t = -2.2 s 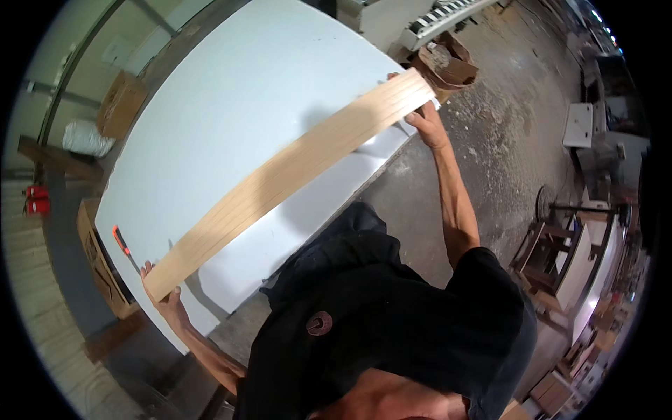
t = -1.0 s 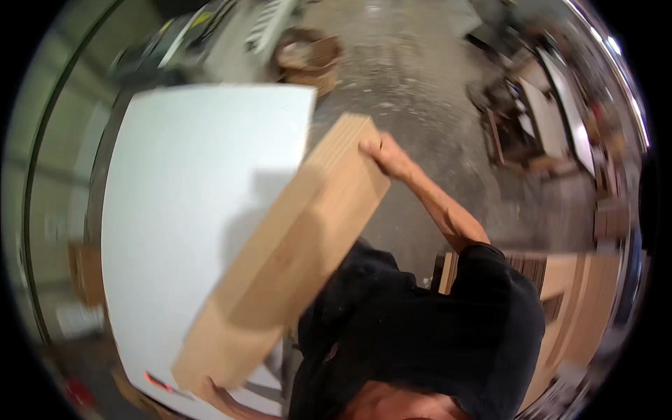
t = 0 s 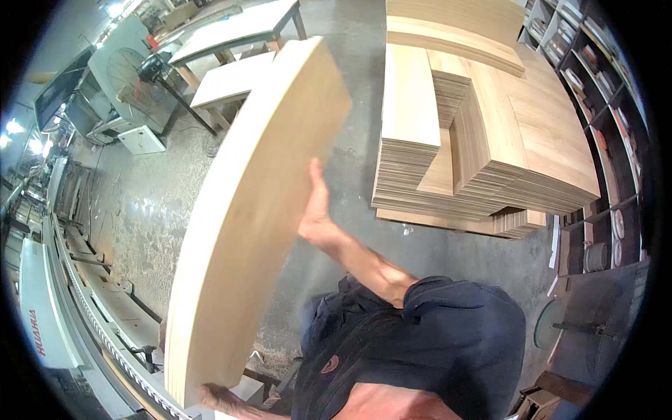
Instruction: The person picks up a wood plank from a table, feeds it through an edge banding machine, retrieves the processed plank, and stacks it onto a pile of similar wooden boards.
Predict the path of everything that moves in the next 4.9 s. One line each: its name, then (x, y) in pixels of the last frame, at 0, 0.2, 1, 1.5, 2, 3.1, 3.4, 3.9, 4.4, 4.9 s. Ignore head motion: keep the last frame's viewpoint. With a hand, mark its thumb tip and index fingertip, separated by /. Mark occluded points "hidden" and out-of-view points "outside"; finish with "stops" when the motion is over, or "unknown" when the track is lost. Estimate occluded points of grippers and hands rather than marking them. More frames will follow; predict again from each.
bundle of light wood planks: (247, 215) (271, 176) (348, 77) (434, 55) (455, 59) (453, 50) (438, 44) (455, 39) (431, 37) (426, 52)
left hand: (208, 383)/(192, 377) (186, 328)/(175, 321) (274, 72)/(277, 74) (379, 25)/(377, 36) (405, 32)/(389, 42) (402, 29)/(396, 40) (404, 33)/(401, 39) (394, 28)/(394, 35) (387, 29)/(387, 38) (354, 42)/(357, 49)
right hand: (314, 159)/(274, 161) (341, 140)/(308, 134) (450, 94)/(451, 93) (522, 89)/(520, 92) (526, 91)/(520, 94) (517, 68)/(513, 72) (497, 52)/(496, 58) (442, 41)/(457, 59) (502, 60)/(500, 60) (436, 51)/(451, 68)

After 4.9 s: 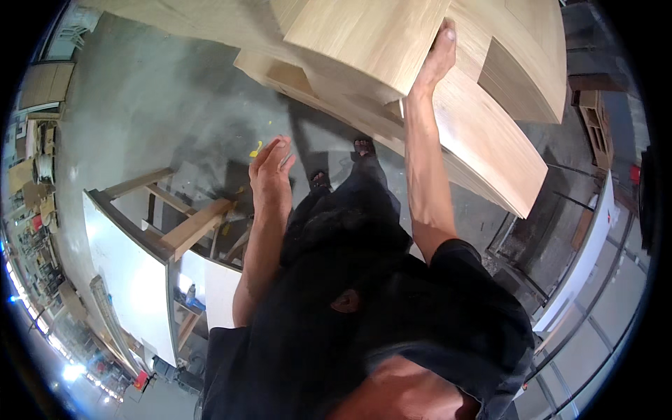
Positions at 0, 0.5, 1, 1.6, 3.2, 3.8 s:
bundle of light wood planks: (383, 21) outside outside outside hidden hidden
left hand: (278, 144)/(283, 135) (263, 162)/(264, 154) (314, 69)/(303, 57) (270, 53)/(289, 68) (500, 228)/(496, 227) (550, 243)/(547, 240)
right hand: (450, 31)/(449, 23) (460, 48)/(434, 29) (384, 75)/(442, 45) (384, 80)/(444, 49) (492, 251)/(496, 242) (537, 317)/(535, 313)

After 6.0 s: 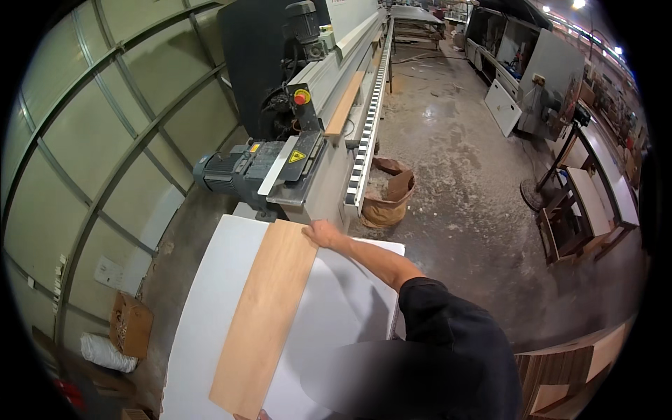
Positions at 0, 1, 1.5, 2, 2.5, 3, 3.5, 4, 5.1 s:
light wood plank: (262, 310) (285, 330) (298, 323) (298, 323) (298, 323) hidden hidden hidden hidden
light wood plank: (344, 102) (344, 102) (316, 175) (292, 205) (282, 249) (285, 328) (291, 329) (285, 334) (289, 326)
left hand: (253, 411)/(240, 408) outside (262, 344)/(253, 340) (261, 268)/(264, 268) (267, 355)/(247, 347) outside outside outside (267, 398)/(252, 390)
right hand: (309, 232)/(313, 223) (327, 258)/(328, 239) (306, 252)/(302, 228) (318, 193)/(319, 179) (324, 166)/(329, 158) (329, 234)/(331, 233) (335, 242)/(333, 239) (337, 259)/(330, 240) (340, 265)/(329, 250)

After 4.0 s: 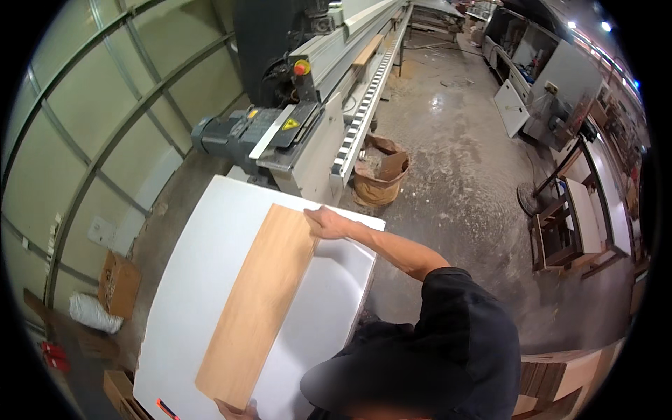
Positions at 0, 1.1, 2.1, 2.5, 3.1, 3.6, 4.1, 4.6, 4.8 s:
light wood plank: (255, 301) (260, 294) (257, 303) (276, 278) (276, 278) (276, 278) (276, 278) hidden hidden
light wood plank: (368, 49) (368, 49) (368, 49) (314, 119) (298, 146) (284, 141) (274, 161) (246, 270) (247, 294)
left hand: (246, 402)/(220, 395) (235, 367)/(222, 358) (229, 411)/(205, 404) (235, 381)/(219, 375) (237, 265)/(230, 266) (236, 256)/(231, 253) (214, 341)/(215, 344) (217, 389)/(205, 397) (218, 387)/(210, 390)
right hand: (313, 231)/(307, 212) (316, 238)/(307, 222) (314, 221)/(314, 200) (296, 173)/(298, 155) (317, 134)/(323, 120) (323, 124)/(329, 113) (310, 149)/(318, 148) (297, 208)/(303, 197) (295, 221)/(305, 208)

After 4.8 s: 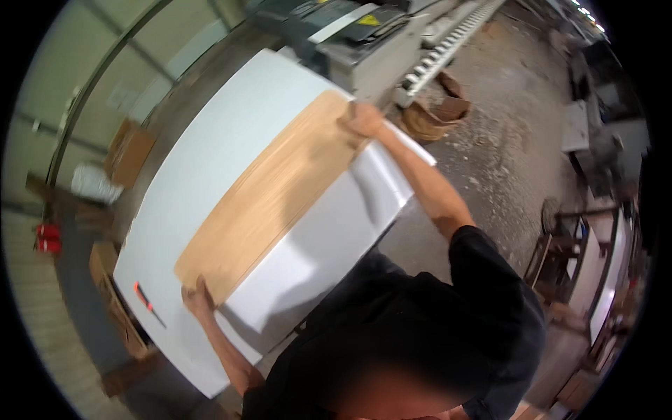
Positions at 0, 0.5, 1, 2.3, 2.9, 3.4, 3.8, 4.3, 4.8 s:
light wood plank: (271, 196) (331, 272) (330, 275) (340, 265) (437, 296) (515, 325) (539, 337) (588, 355) (567, 373)
left hand: (199, 279)/(191, 279) (205, 270)/(194, 264) (187, 301)/(172, 287) (197, 298)/(176, 278) (262, 271)/(248, 244) (443, 239)/(437, 213) (518, 230)/(517, 215) (594, 271)/(590, 264) (586, 307)/(582, 301)
right hand: (337, 123)/(351, 113) (417, 205)/(425, 214) (464, 207)/(453, 190) (448, 225)/(435, 196) (506, 317)/(506, 286) (520, 381)/(529, 359) (505, 409)/(509, 397) unknown

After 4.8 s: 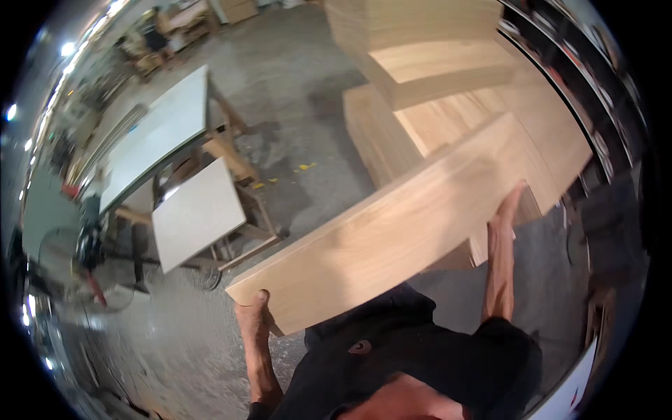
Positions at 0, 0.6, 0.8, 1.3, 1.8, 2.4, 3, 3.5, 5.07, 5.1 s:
light wood plank: (394, 229) (403, 138) (414, 114) (447, 103) (438, 57) (464, 91) (448, 67) (435, 61) (454, 62) (453, 62)
left hand: (262, 294)/(256, 280) (290, 138)/(292, 147) (322, 99)/(318, 117) (386, 64)/(379, 88) (406, 58)/(398, 87) (403, 65)/(392, 87) (416, 73)/(407, 85) (407, 61)/(412, 67) (390, 71)/(387, 80) (390, 72)/(387, 80)
right hand: (522, 181)/(503, 169) (534, 135)/(519, 128) (534, 109)/(519, 108) (542, 94)/(534, 100) unknown

